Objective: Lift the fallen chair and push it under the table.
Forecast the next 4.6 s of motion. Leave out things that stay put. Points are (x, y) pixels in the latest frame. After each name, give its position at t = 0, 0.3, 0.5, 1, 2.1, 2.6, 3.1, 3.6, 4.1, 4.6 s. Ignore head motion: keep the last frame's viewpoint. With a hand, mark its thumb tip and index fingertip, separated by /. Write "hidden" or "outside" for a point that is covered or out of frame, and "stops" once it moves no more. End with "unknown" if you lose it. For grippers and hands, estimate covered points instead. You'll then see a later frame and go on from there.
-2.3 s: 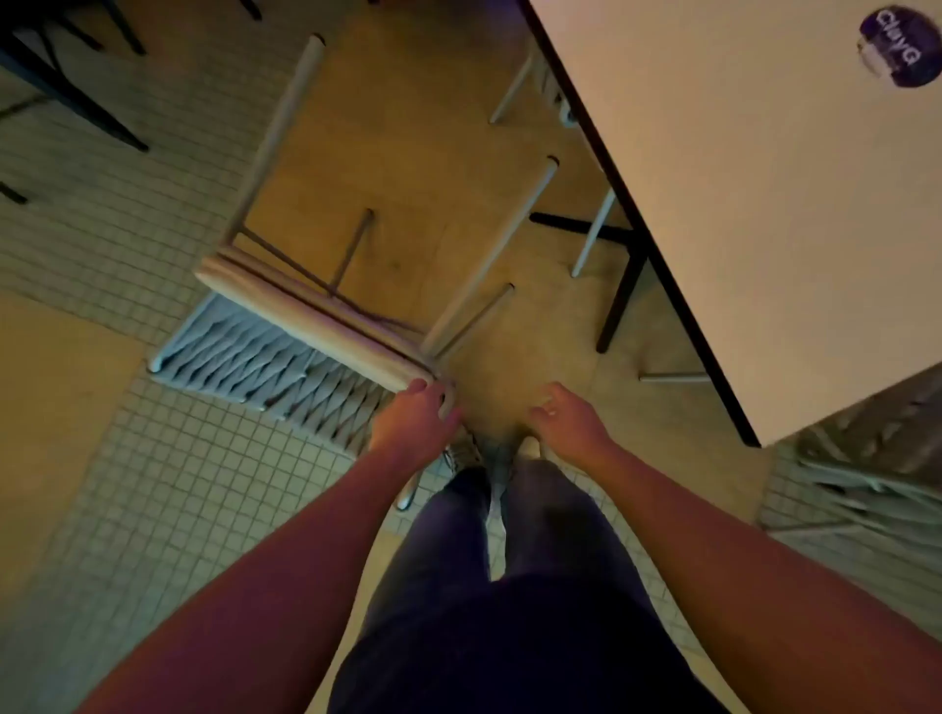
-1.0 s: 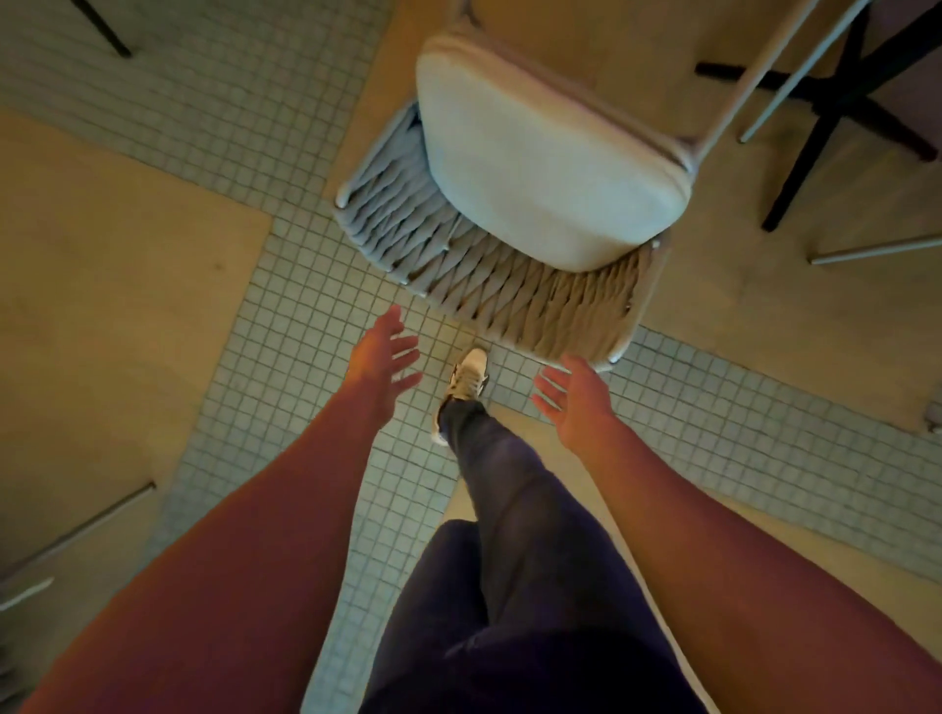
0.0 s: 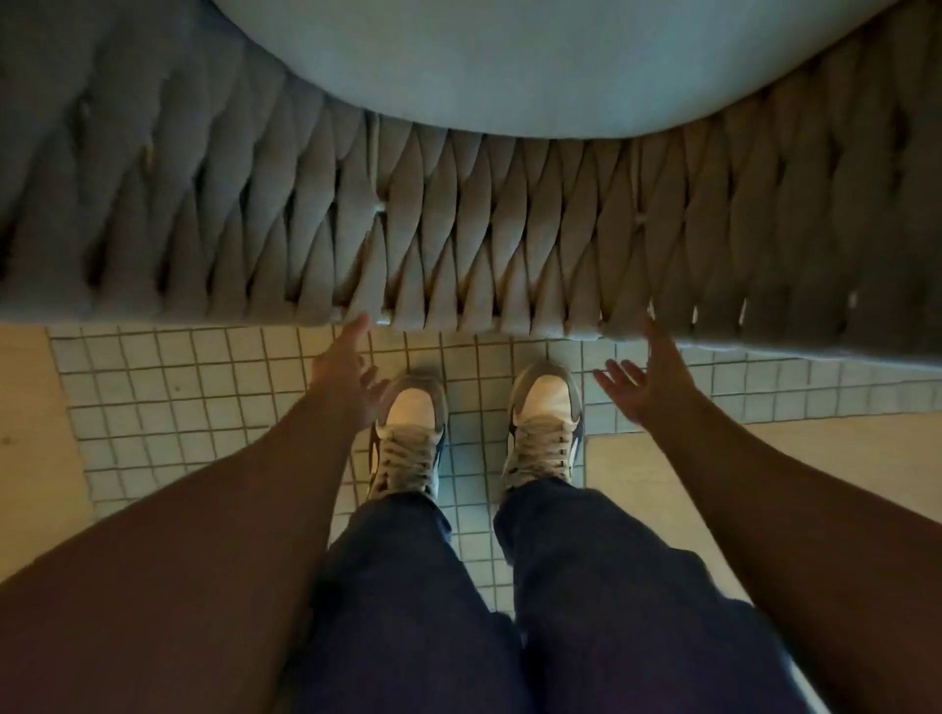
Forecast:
woven grey chair with seat cushion: (530, 88) (517, 98) (519, 92) (538, 38) hidden hidden hidden hidden hidden hidden
left hand: (377, 315)/(365, 333) (353, 283)/(356, 291) (345, 282)/(349, 293) (235, 312)/(277, 332) unknown
right hand: (634, 319)/(630, 340) (637, 295)/(645, 314) (651, 293)/(639, 311) (763, 338)/(721, 375) unknown

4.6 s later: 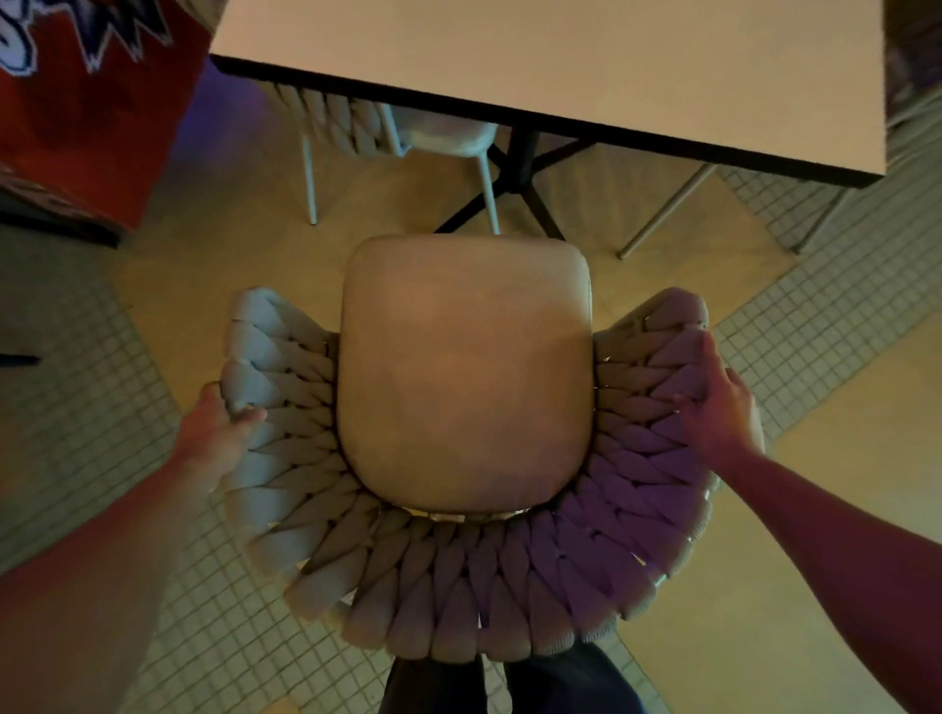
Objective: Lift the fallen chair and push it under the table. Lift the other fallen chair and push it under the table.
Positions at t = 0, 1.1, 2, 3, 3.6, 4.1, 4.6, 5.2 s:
woven grey chair with seat cushion: (465, 400) (493, 351) (487, 352) (511, 404) stops
woven chair with bare slatted seat: (913, 110) (913, 110) (913, 110) (913, 110) (913, 110) (913, 110) (913, 110) (894, 11)
left hand: (266, 409)/(239, 399) (325, 296)/(297, 289) (320, 302)/(290, 293) outside outside outside outside outside
right hand: (678, 397)/(707, 329) (717, 345)/(758, 280) (708, 347)/(757, 293) outside outside outside outside outside

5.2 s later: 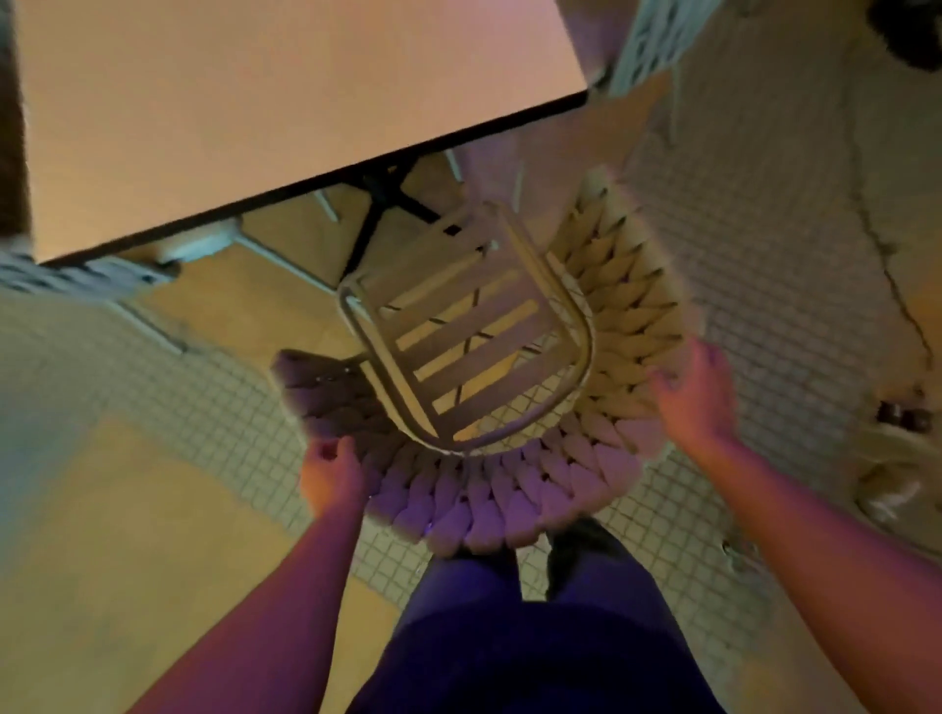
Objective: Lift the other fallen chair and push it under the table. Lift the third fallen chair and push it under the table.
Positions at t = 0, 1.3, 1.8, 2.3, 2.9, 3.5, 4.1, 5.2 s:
woven chair with bare slatted seat: (471, 346) (425, 349) (413, 344) (399, 349) (601, 41) stops
left hand: (346, 438)/(348, 447) (263, 428)/(245, 445) (248, 420)/(232, 433) (230, 429)/(213, 445) (348, 378)/(330, 372) (656, 252)/(648, 271) (760, 75)/(762, 87) outside
right hand: (653, 370)/(683, 339) (589, 338)/(615, 329) (570, 338)/(597, 330) (557, 358)/(582, 349) (565, 335)/(597, 326) (795, 276)/(786, 277) (892, 71)/(868, 96) outside

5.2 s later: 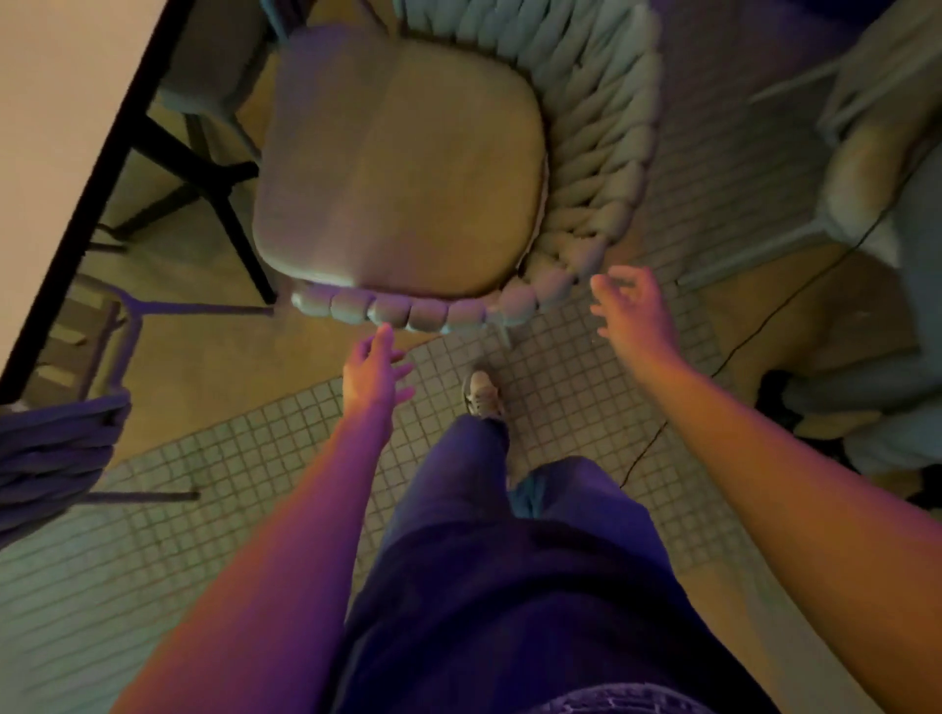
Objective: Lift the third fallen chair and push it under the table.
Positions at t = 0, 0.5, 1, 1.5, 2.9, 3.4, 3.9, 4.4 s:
woven grey chair with seat cushion: (419, 165) (419, 165) (419, 165) (419, 165) (413, 221) (389, 239) (383, 241) (385, 246)
left hand: (386, 324)/(391, 334) (371, 287)/(378, 306) (485, 301)/(488, 330) (519, 283)/(510, 323) (506, 315)/(501, 331) (436, 365)/(434, 381) (411, 371)/(409, 382) (420, 377)/(415, 385)
right hand: (592, 275)/(604, 271) (556, 133)/(559, 140) (576, 72)/(573, 82) (580, 57)/(569, 61) (597, 42)/(597, 41) (570, 104)/(570, 91) (556, 115)/(559, 103) (561, 114)/(563, 105)

